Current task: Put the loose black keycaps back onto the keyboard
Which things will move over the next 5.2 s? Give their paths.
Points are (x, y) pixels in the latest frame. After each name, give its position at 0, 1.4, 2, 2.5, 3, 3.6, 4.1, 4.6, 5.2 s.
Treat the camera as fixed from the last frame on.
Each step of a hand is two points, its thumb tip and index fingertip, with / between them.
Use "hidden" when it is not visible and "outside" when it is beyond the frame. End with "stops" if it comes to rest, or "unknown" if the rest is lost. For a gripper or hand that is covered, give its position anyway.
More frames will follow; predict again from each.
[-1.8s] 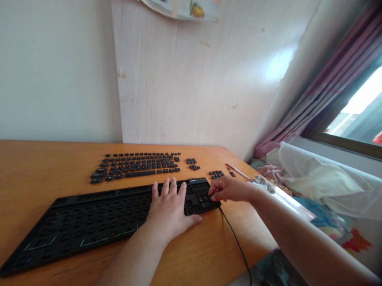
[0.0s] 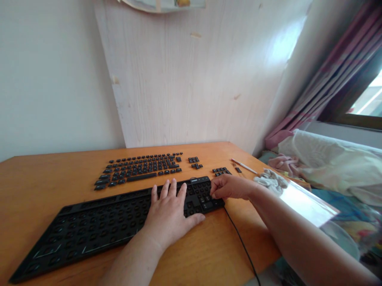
left hand: (203, 217)/(185, 185) (219, 217)/(205, 197) (214, 223)/(203, 204) (214, 225)/(203, 203) (213, 229)/(207, 199) (216, 232)/(209, 200) (217, 237)/(215, 198) (228, 244)/(217, 200) (226, 242)/(219, 196)
right hand: (216, 199)/(215, 197) (217, 185)/(218, 188) (216, 185)/(217, 188) (216, 185)/(217, 189) stops

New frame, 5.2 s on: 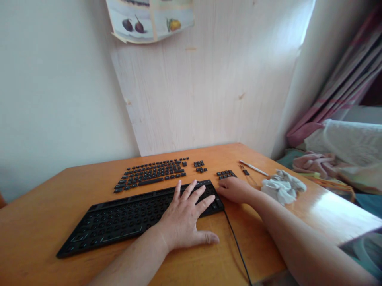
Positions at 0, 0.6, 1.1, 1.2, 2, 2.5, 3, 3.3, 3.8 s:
left hand: (218, 245)/(216, 199) (231, 251)/(222, 205) (231, 252)/(222, 205) (231, 252)/(223, 205) (229, 242)/(216, 203) (228, 242)/(217, 208) (227, 236)/(211, 206) (227, 238)/(211, 213) (223, 234)/(208, 213)

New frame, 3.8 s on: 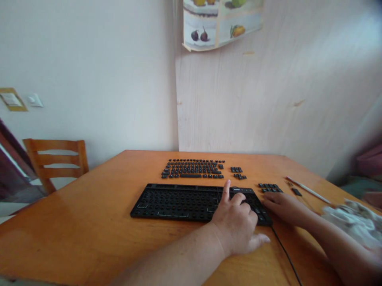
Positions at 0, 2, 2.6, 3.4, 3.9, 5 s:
left hand: (275, 246)/(253, 220) (249, 215)/(231, 200) (240, 210)/(226, 185) (203, 219)/(203, 185) (202, 221)/(200, 185) (202, 215)/(199, 184)

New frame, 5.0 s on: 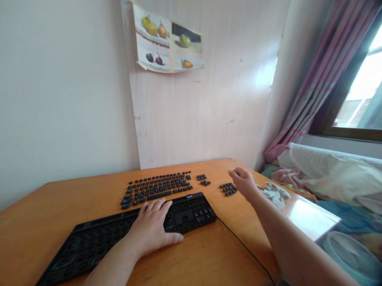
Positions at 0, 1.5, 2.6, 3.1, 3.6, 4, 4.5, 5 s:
small black keycap: (227, 194) (226, 193) (224, 194) (205, 192) (195, 205) stops
right hand: (229, 172)/(233, 179) (230, 196)/(227, 195) (225, 196)/(226, 196) (208, 195)/(208, 193) (198, 208)/(198, 205) stops

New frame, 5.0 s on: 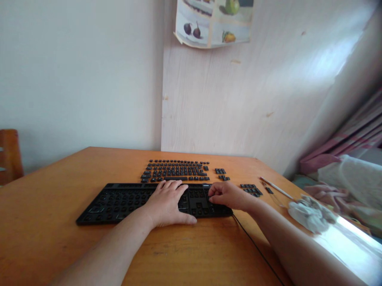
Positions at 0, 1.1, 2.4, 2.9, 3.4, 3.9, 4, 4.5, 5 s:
left hand: (194, 223)/(188, 187) (212, 238)/(209, 197) unknown
right hand: (213, 202)/(212, 199) (213, 201)/(211, 199) (212, 199)/(212, 199) (213, 198)/(212, 199) (213, 198)/(212, 199) (213, 198)/(212, 198) (215, 196)/(213, 196) (225, 198)/(214, 197) (224, 206)/(209, 202)

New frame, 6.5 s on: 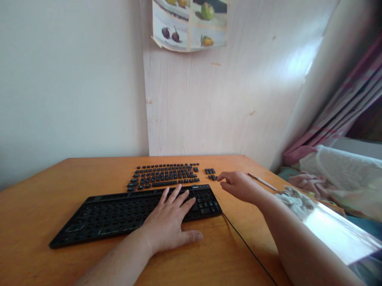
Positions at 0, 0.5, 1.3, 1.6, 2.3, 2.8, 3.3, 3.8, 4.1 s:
small black keycap: hidden (241, 191) (236, 192) (236, 193) (205, 194) (201, 190) (200, 189) (201, 191) (206, 196)
right hand: (225, 184)/(219, 182) (245, 187)/(242, 188) (241, 194)/(239, 193) (240, 194)/(239, 194) (209, 200)/(208, 197) (207, 197)/(203, 194) (205, 195)/(202, 193) (206, 197)/(204, 195) (210, 200)/(208, 199)

